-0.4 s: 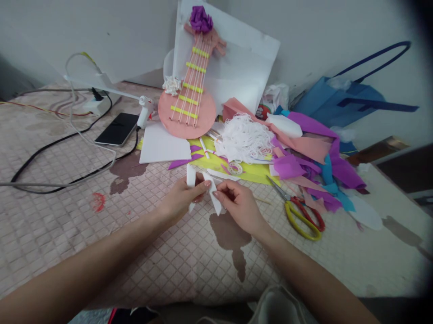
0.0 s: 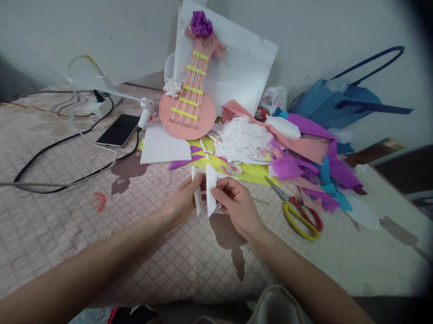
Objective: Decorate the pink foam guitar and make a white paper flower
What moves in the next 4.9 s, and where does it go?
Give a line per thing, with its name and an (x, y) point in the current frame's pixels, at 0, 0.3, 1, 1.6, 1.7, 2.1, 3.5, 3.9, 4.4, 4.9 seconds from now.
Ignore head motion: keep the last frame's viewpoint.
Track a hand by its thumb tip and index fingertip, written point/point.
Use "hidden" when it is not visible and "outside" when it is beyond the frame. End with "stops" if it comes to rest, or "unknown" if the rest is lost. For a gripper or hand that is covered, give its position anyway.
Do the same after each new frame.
stack of folded white paper petals: (196, 190) (198, 187) (206, 197) (206, 195) (208, 193) (202, 185) (190, 183) (191, 182) stops
folded white paper petal: hidden hidden hidden hidden hidden hidden (214, 178) (207, 177) (208, 186) (211, 187)
left hand: (206, 176)/(212, 179) (210, 179)/(218, 181) (219, 187)/(224, 183) (216, 183)/(224, 180) (217, 186)/(223, 181) (208, 176)/(219, 178) (197, 178)/(199, 178) (208, 179)/(204, 184) stops
right hand: (212, 189)/(216, 193) (205, 192)/(211, 195) (206, 193)/(205, 186) (207, 194)/(213, 200) (208, 192)/(215, 199) (205, 197)/(209, 200) (227, 182)/(225, 185) (219, 188)/(215, 189) (211, 196)/(208, 191) (212, 191)/(216, 196)

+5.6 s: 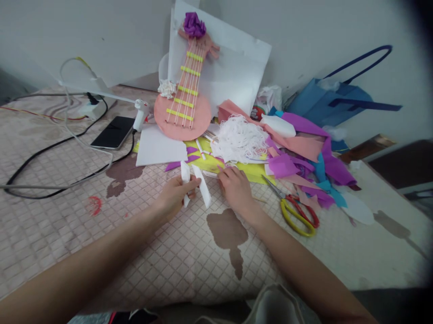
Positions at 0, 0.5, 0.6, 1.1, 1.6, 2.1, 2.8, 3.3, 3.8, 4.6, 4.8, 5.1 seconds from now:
stack of folded white paper petals: (185, 179) (187, 180) (188, 180) (189, 181) (190, 182) (191, 182) (190, 181) (191, 181) (189, 181) (199, 180) hidden hidden
folded white paper petal: (202, 186) (203, 188) (205, 189) (205, 190) (205, 191) (205, 193) (203, 192) (203, 191) (202, 190) (203, 184) (203, 191) (204, 196)
folded white paper petal: (212, 175) (218, 177) (217, 179) (213, 187) (210, 190) (208, 191) (206, 190) (206, 189) (205, 189) hidden hidden hidden
left hand: (204, 181)/(197, 184) (205, 182)/(198, 185) (206, 183)/(198, 187) (208, 184)/(200, 190) (208, 184)/(202, 191) (209, 185)/(204, 191) (208, 185)/(202, 190) (208, 184)/(203, 191) (206, 182)/(199, 188) (201, 188)/(204, 179) (197, 190)/(208, 187) (196, 193)/(209, 190)
right hand: (222, 179)/(218, 178) (221, 175)/(219, 177) (219, 177)/(218, 179) (215, 184)/(217, 187) (211, 186)/(214, 188) (210, 187)/(214, 190) (212, 183)/(213, 190) (208, 186)/(213, 193) (205, 192)/(210, 196) (215, 189)/(212, 191) (213, 192)/(212, 192) (214, 194)/(212, 189)

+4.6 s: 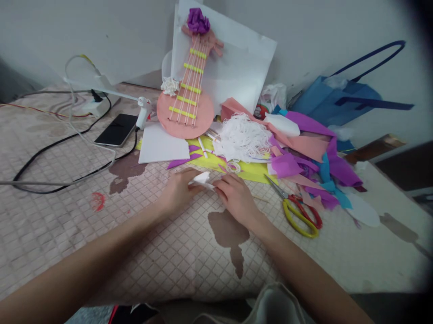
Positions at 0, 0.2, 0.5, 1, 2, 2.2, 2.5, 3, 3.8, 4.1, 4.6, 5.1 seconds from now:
stack of folded white paper petals: (201, 178) hidden hidden hidden (192, 177) (195, 180) (199, 184) (203, 186) stops
folded white paper petal: (204, 182) (205, 189) (206, 194) (205, 195) (217, 180) (210, 183) (207, 187) hidden hidden hidden hidden hidden
left hand: (202, 186)/(206, 177) (198, 188)/(210, 185) (198, 191)/(211, 188) (198, 189)/(210, 189) (200, 173)/(204, 177) (204, 176)/(209, 176) (208, 180)/(215, 177) (207, 180)/(214, 178) (207, 180)/(216, 178) (206, 177)/(217, 178) (209, 179)/(217, 180) (210, 180)/(216, 182)
right hand: (217, 188)/(214, 189) (215, 191)/(213, 191) (215, 192)/(213, 188) (215, 192)/(213, 191) (219, 181)/(220, 185) (212, 184)/(213, 187) (207, 186)/(208, 190) stops

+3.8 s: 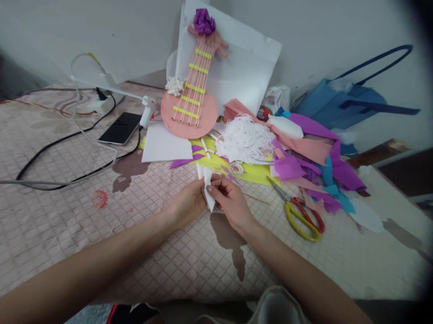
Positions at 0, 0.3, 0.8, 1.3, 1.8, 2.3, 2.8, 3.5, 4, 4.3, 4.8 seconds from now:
stack of folded white paper petals: (207, 188) (208, 188) (207, 187) (207, 188) (206, 187) (214, 180) (209, 184) (217, 184) (217, 184) (215, 187) (203, 178)
left hand: (210, 181)/(220, 179) (209, 178)/(221, 179) (212, 180)/(220, 181) (214, 180)/(219, 183) (214, 178)/(221, 179) (217, 184)/(224, 179) (215, 183)/(217, 187) (217, 194)/(214, 204) (217, 197)/(215, 203) (218, 189)/(212, 197) (209, 177)/(208, 182)
right hand: (209, 186)/(210, 191) (209, 187)/(211, 190) (209, 186)/(210, 185) (208, 187)/(210, 185) (207, 192)/(209, 192) (213, 185)/(218, 194) (222, 179)/(220, 172) (221, 179)/(214, 177) (223, 178)/(218, 178) (222, 178)/(217, 175) (240, 174)/(237, 173)

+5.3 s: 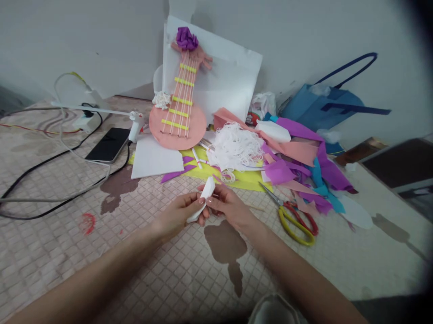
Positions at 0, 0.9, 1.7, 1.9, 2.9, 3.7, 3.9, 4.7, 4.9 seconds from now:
stack of folded white paper petals: (203, 198) (208, 196) (196, 192) stops
small round spool of thin wire: (228, 176) (228, 176) (228, 176) (228, 176) (228, 176) (228, 176) (228, 176) (240, 169) (229, 179)
left hand: (208, 201)/(208, 209) (205, 206)/(205, 213) (202, 193)/(200, 200) (198, 190)/(198, 196) (199, 190)/(199, 197) (199, 191)/(200, 197) (198, 191)/(199, 197) (198, 191)/(199, 196) (198, 190)/(201, 194)
right hand: (206, 198)/(201, 193) (212, 194)/(215, 197) (225, 185)/(224, 181) (234, 183)/(231, 183) (235, 181)/(231, 181) unknown

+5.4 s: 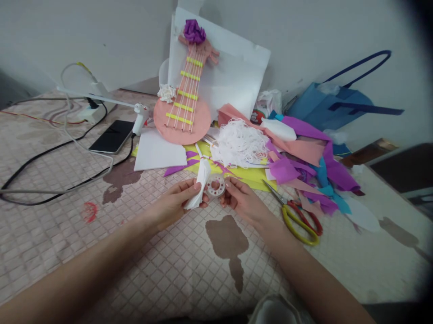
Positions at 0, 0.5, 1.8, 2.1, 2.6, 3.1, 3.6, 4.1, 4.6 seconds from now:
stack of folded white paper petals: (200, 184) (203, 189) (203, 196) (205, 200) (208, 210) (204, 197) (204, 192) (209, 187) (200, 197)
small round spool of thin wire: (216, 186) (215, 190) (218, 208) (219, 215) (221, 229) (220, 212) (236, 201) (222, 200) (214, 204)
left hand: (204, 186)/(208, 191) (203, 193)/(207, 199) (202, 200)/(206, 208) (204, 204)/(206, 212) (206, 215)/(207, 225) (204, 201)/(206, 208) (208, 194)/(209, 200) (209, 194)/(204, 195) (210, 199)/(207, 202)
right hand: (225, 183)/(222, 188) (220, 190)/(215, 192) (237, 179)/(234, 190) (223, 198)/(216, 192) (223, 212)/(218, 209) (226, 191)/(226, 196) (232, 190)/(230, 194) (214, 196)/(213, 199) (212, 195)/(210, 199)

